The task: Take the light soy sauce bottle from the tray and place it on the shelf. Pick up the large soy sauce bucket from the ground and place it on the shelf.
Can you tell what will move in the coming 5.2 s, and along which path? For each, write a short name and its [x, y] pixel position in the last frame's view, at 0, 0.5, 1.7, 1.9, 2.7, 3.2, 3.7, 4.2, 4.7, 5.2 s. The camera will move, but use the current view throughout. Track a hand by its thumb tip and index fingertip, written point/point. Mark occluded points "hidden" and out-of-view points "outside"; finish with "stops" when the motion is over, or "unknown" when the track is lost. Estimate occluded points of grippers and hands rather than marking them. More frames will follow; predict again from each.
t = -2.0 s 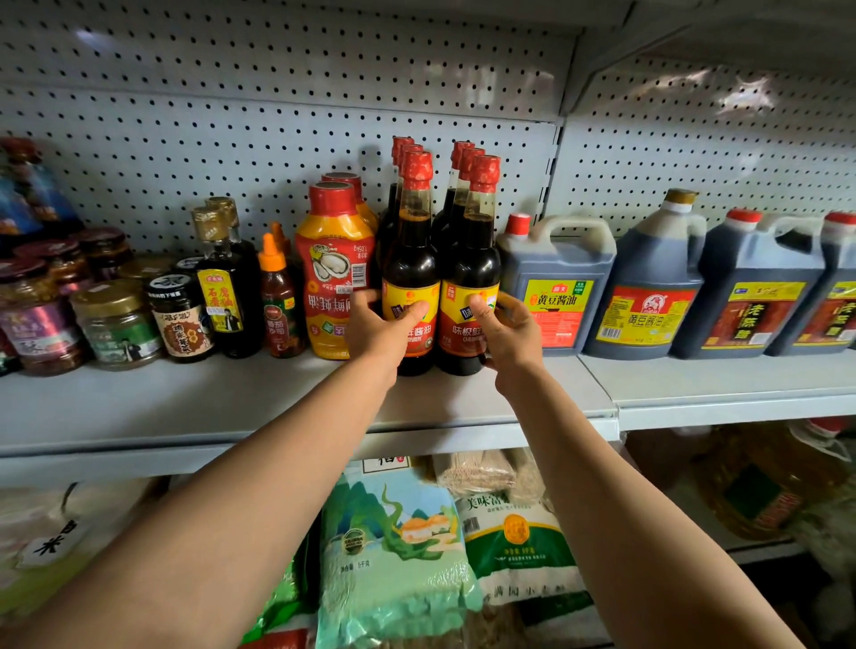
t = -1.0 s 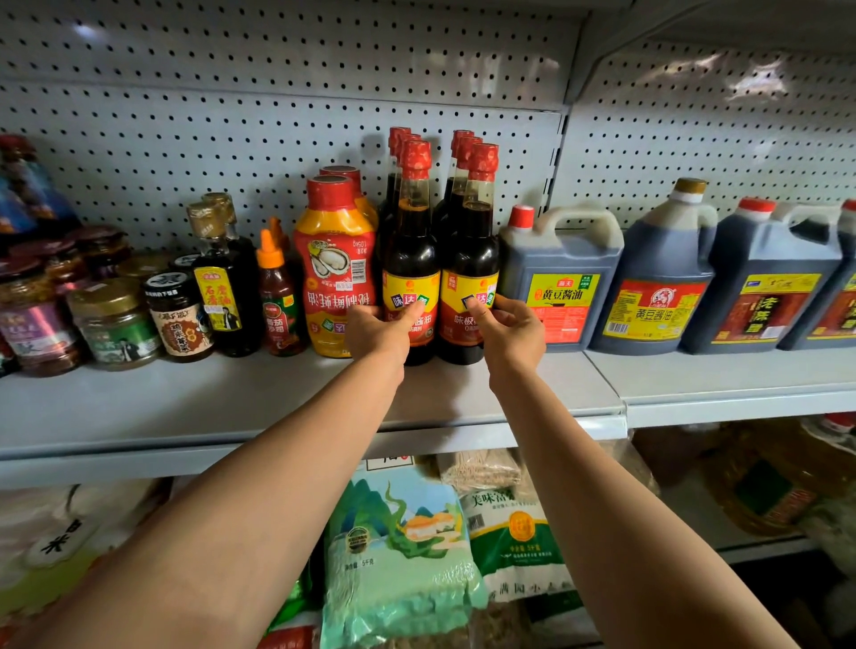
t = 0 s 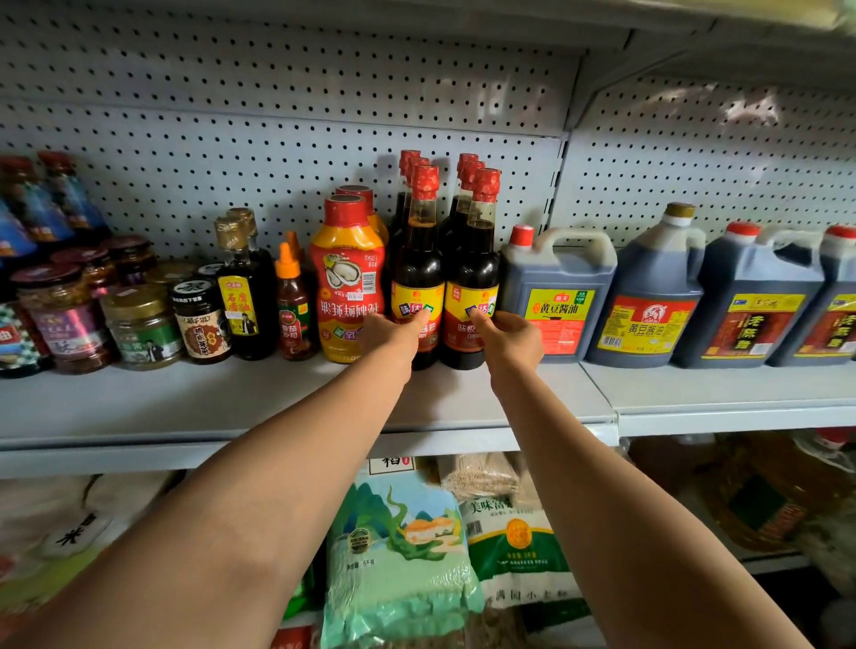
red-capped light soy sauce bottle: [419, 278] [412, 295] stops
left hand: [426, 307]/[387, 318] [401, 396]/[366, 393] outside outside outside outside outside outside outside outside
right hand: [471, 306]/[478, 326] [479, 410]/[520, 386] outside outside outside outside outside outside outside outside

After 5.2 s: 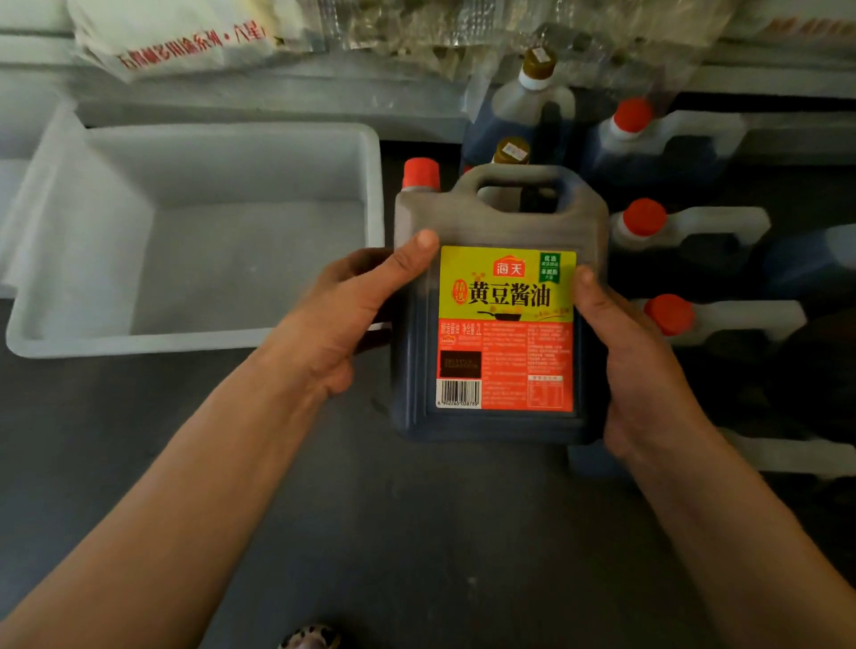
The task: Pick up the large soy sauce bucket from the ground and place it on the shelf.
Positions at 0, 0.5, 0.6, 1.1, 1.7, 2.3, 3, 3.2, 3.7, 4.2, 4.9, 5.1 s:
large red-capped soy sauce jug: [500, 308] [524, 365] [572, 377] hidden hidden hidden hidden hidden hidden hidden hidden hidden
left hand: [441, 241]/[427, 263] [435, 207]/[438, 271] [434, 67]/[451, 224] unknown
right hand: [578, 280]/[545, 270] [667, 311]/[599, 318] outside/[684, 308] unknown

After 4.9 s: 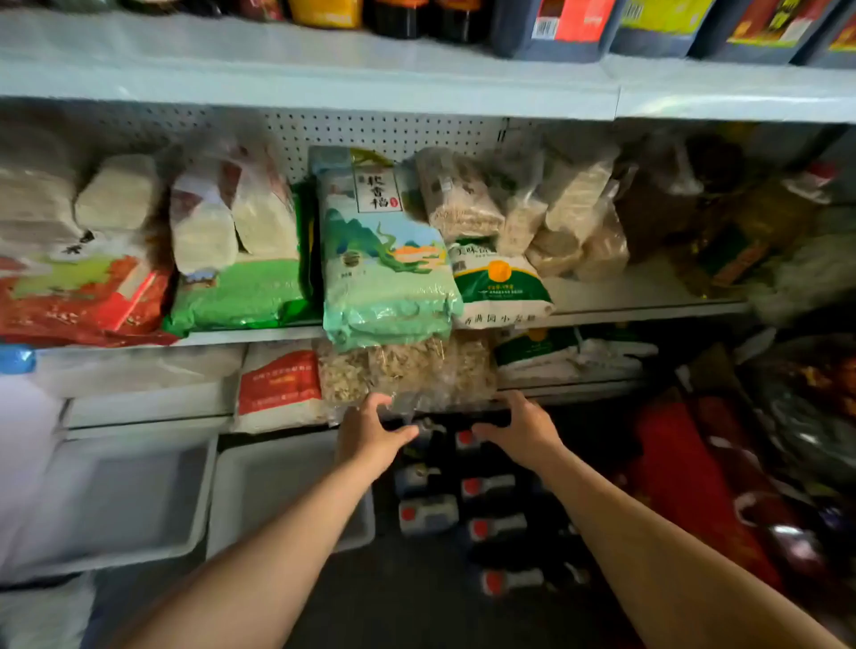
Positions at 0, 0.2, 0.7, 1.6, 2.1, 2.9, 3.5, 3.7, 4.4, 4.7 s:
large red-capped soy sauce jug: [559, 24] [559, 24] [559, 24] [559, 24] [559, 24] [559, 24] [559, 24] [559, 24] [559, 24] outside
large red-capped soy sauce jug: [428, 515] [428, 515] [428, 515] [411, 520] [408, 532] [440, 361] outside outside outside outside
left hand: [419, 432]/[392, 410] [413, 479]/[392, 460] [408, 528]/[392, 512] [405, 522]/[398, 498] [399, 518]/[393, 521] [421, 373]/[399, 276] outside outside outside outside
right hand: [471, 429]/[498, 401] [468, 472]/[490, 451] [441, 515]/[452, 502] [424, 531]/[430, 523] [429, 526]/[435, 524] [501, 267]/[506, 286] outside outside [615, 3]/outside outside

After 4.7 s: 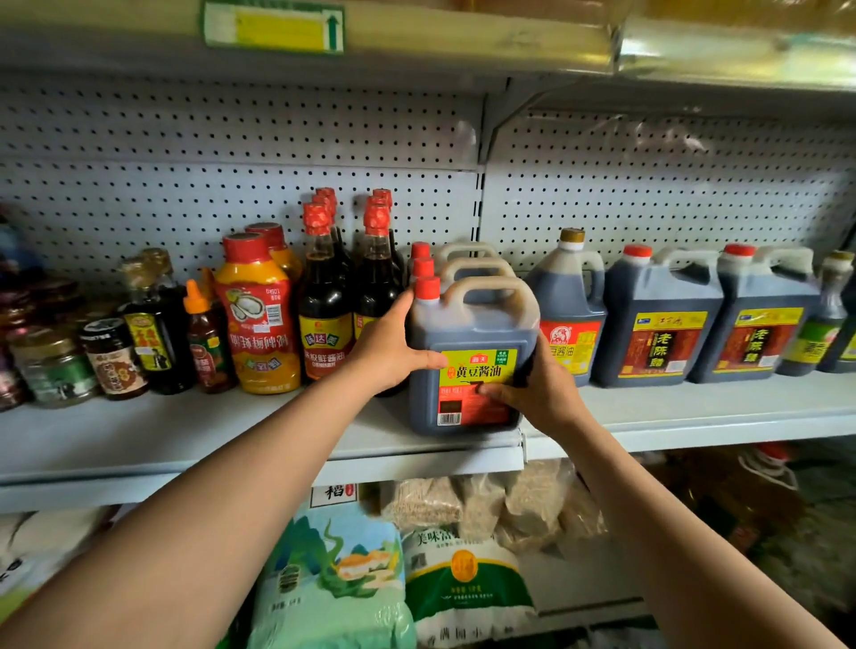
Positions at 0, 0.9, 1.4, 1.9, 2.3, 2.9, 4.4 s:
large red-capped soy sauce jug: [465, 281] [467, 280] [468, 275] [463, 262] stops
large red-capped soy sauce jug: [472, 357] [470, 357] [470, 349] [464, 330] stops
left hand: [449, 365]/[419, 280] [456, 391]/[459, 270] [461, 381]/[462, 266] [453, 359]/[454, 254] [451, 356]/[451, 253] [443, 364]/[438, 271] outside
right hand: [473, 396]/[517, 326] [483, 395]/[504, 277] [483, 380]/[500, 267] [476, 359]/[490, 258] [475, 356]/[488, 257] [492, 366]/[504, 282] outside

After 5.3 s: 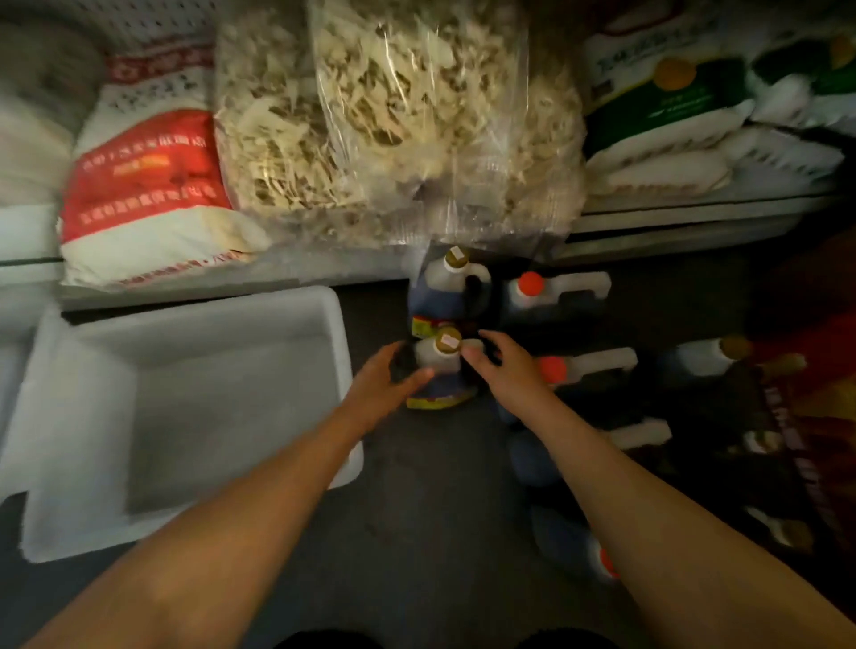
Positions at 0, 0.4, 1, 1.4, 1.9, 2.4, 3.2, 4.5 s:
left hand: [434, 374]/[408, 341] [442, 368]/[417, 340] [433, 342]/[412, 327] [434, 309]/[413, 321] unknown
right hand: [463, 348]/[475, 335] [447, 353]/[463, 336] [445, 330]/[459, 325] [460, 292]/[475, 315] unknown

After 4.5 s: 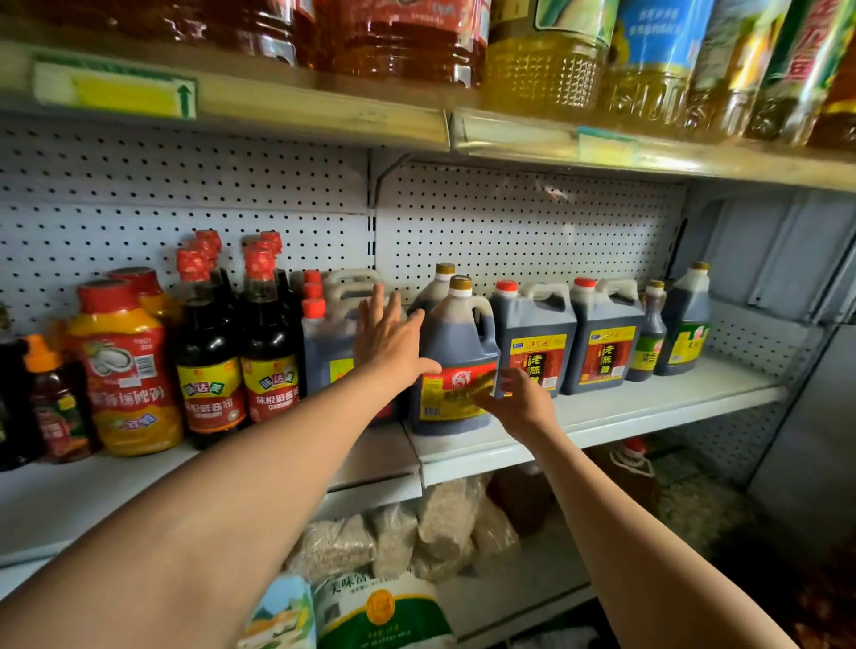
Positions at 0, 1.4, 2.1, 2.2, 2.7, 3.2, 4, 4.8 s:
left hand: [439, 363]/[418, 307] outside outside outside outside outside outside outside
right hand: [473, 399]/[496, 380] outside outside outside outside outside outside outside

